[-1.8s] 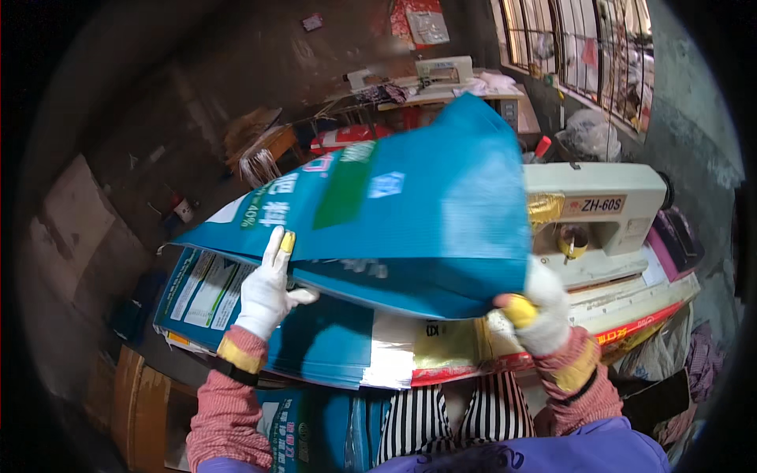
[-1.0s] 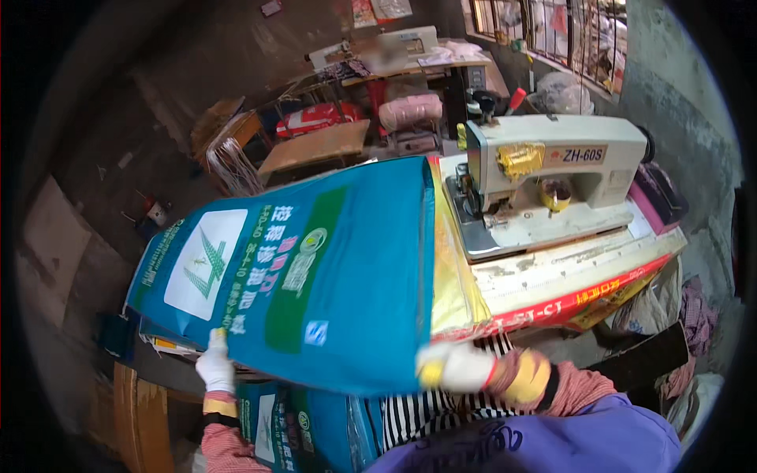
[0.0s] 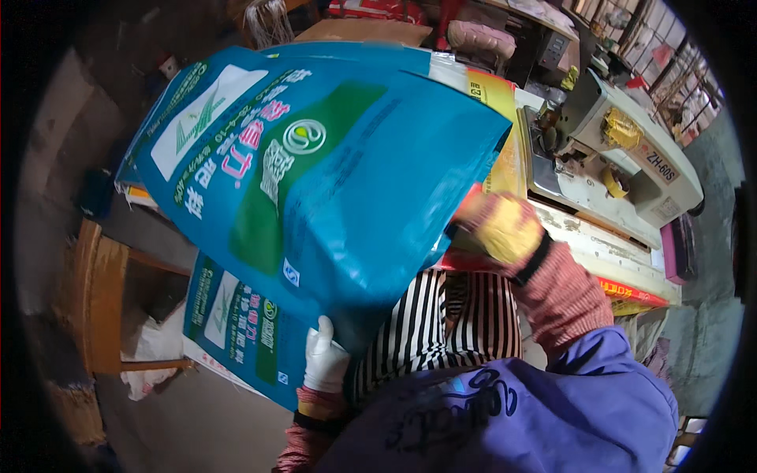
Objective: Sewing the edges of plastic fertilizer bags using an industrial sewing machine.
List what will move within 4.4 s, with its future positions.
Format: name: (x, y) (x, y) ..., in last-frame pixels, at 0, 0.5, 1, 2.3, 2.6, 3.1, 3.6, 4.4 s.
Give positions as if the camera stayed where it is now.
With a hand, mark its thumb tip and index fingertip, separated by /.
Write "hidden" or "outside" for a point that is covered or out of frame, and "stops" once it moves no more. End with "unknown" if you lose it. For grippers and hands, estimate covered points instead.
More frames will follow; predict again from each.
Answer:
teal plastic fertilizer bag: (302, 177) (222, 335) (205, 363) (244, 336) (247, 317) (388, 333) stops
teal plastic fertilizer bag: (337, 54) (337, 54) (337, 54) (337, 54) (337, 54) (337, 54) (284, 129) (274, 129)
left hand: (328, 315)/(345, 302) (322, 370)/(314, 346) (247, 380)/(256, 361) (302, 423)/(303, 418) (308, 409)/(310, 405) (303, 323)/(297, 326) (400, 200)/(400, 194) (406, 193)/(399, 182)
right hand: (431, 210)/(418, 197) (382, 311)/(355, 300) (445, 245)/(407, 225) (362, 287)/(362, 277) (351, 247)/(356, 237) (365, 300)/(361, 290) (451, 222)/(435, 225) (419, 125)/(429, 146)

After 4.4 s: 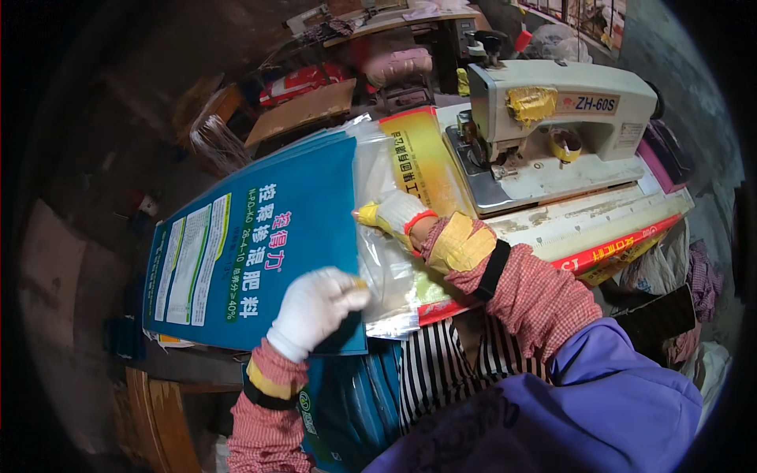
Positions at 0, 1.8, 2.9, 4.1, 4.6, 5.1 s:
teal plastic fertilizer bag: (254, 254) (289, 320) (328, 283) (386, 321) (393, 313) (369, 296)
left hand: (357, 289)/(350, 281) (361, 169)/(375, 136) (374, 49)/(372, 49) (435, 160)/(444, 154) (447, 165)/(452, 161) (428, 119)/(431, 110)
right hand: (353, 215)/(373, 223) (313, 265)/(302, 245) (460, 299)/(454, 287) (533, 314)/(527, 313) (542, 316)/(532, 301) (501, 252)/(506, 264)

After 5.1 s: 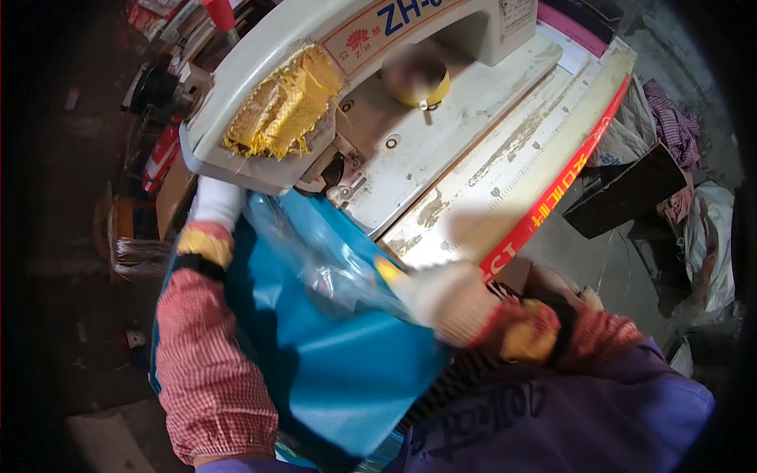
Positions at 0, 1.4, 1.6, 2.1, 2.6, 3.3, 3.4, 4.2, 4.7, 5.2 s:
teal plastic fertilizer bag: (325, 343) (276, 357) (279, 333) (267, 329) (252, 322) (242, 301) (231, 326) (240, 290) (177, 233) (142, 336)
left hand: (244, 157)/(243, 142) outside (465, 469)/(422, 465) (419, 456)/(409, 455) (414, 460)/(404, 462) (454, 433)/(425, 440) (433, 461)/(411, 469) (422, 468)/(414, 458) (350, 264)/(345, 262) (280, 428)/(276, 432)
right hand: (407, 280)/(423, 283) (372, 302)/(367, 286) (400, 403)/(381, 388) (341, 250)/(343, 244) (316, 236)/(320, 213) (337, 210)/(351, 230) (317, 217)/(335, 239) (339, 269)/(344, 262) (344, 229)/(331, 212) (312, 252)/(284, 222)

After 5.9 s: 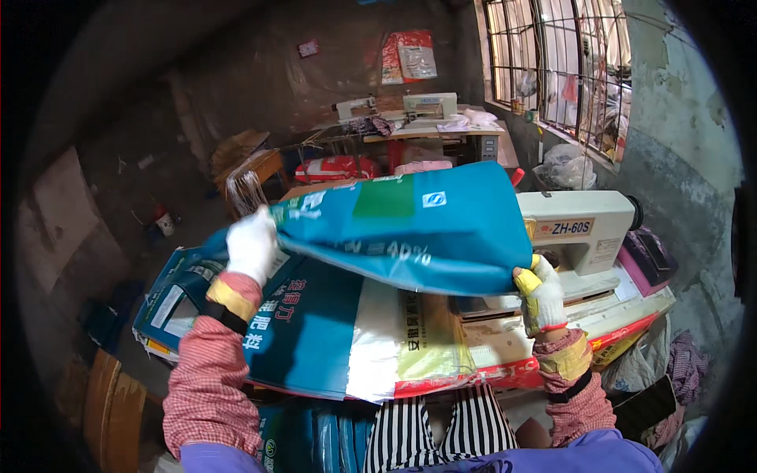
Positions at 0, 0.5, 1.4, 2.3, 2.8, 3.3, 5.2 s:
teal plastic fertilizer bag: (373, 225) (334, 284) (310, 353) (222, 443) (265, 449) (314, 455) (314, 455)
teal plastic fertilizer bag: (278, 319) (278, 319) (278, 319) (278, 319) (278, 319) (278, 319) (302, 295)
left hand: (270, 223)/(270, 220) (247, 351)/(245, 332) (321, 464)/(331, 460) outside outside outside (322, 326)/(318, 322)
right hand: (517, 269)/(517, 260) (444, 355)/(436, 347) (430, 319)/(420, 306) (289, 404)/(300, 402) (344, 406)/(346, 399) (345, 418)/(345, 412) (359, 316)/(372, 321)

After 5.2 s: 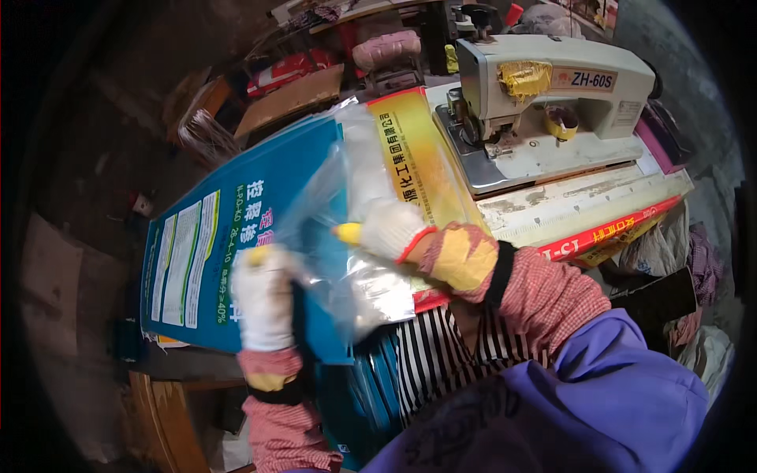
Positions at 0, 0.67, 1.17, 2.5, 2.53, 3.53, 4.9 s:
teal plastic fertilizer bag: (248, 236) (259, 254) (283, 298) (344, 257) (340, 260) (381, 300) (350, 237)
left hand: (300, 259)/(294, 255) (176, 330)/(171, 315) (344, 223)/(352, 173) (378, 27)/(374, 27) (377, 29)/(373, 29) (425, 128)/(428, 125) (436, 100)/(428, 94)
right hand: (342, 228)/(362, 227) (343, 146)/(346, 166) (297, 249)/(307, 211) (485, 239)/(489, 213) (489, 225)/(502, 196) (530, 281)/(517, 269) (490, 181)/(474, 179)

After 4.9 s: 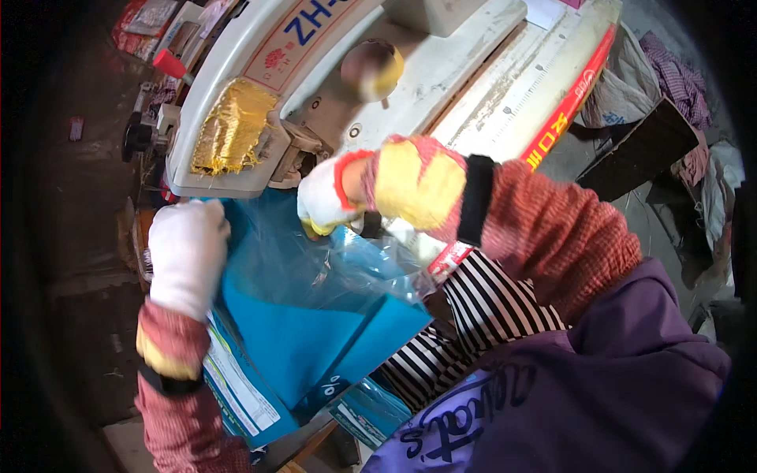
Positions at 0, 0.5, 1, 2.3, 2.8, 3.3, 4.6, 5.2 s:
teal plastic fertilizer bag: (296, 313) (270, 277) (250, 342) (242, 314) (237, 305) (223, 314) (216, 279) (188, 299)
left hand: (222, 211)/(213, 211) (393, 332)/(404, 306) outside (409, 418)/(392, 421) (384, 419)/(375, 415) (361, 453)/(344, 453) (382, 327)/(374, 327) (282, 316)/(281, 316)
right hand: (337, 220)/(326, 224) (358, 240)/(348, 230) (323, 263)/(318, 252) (310, 260)/(319, 248) (312, 230)/(316, 228) (301, 239)/(294, 227) (322, 233)/(332, 228) (321, 263)/(304, 234)

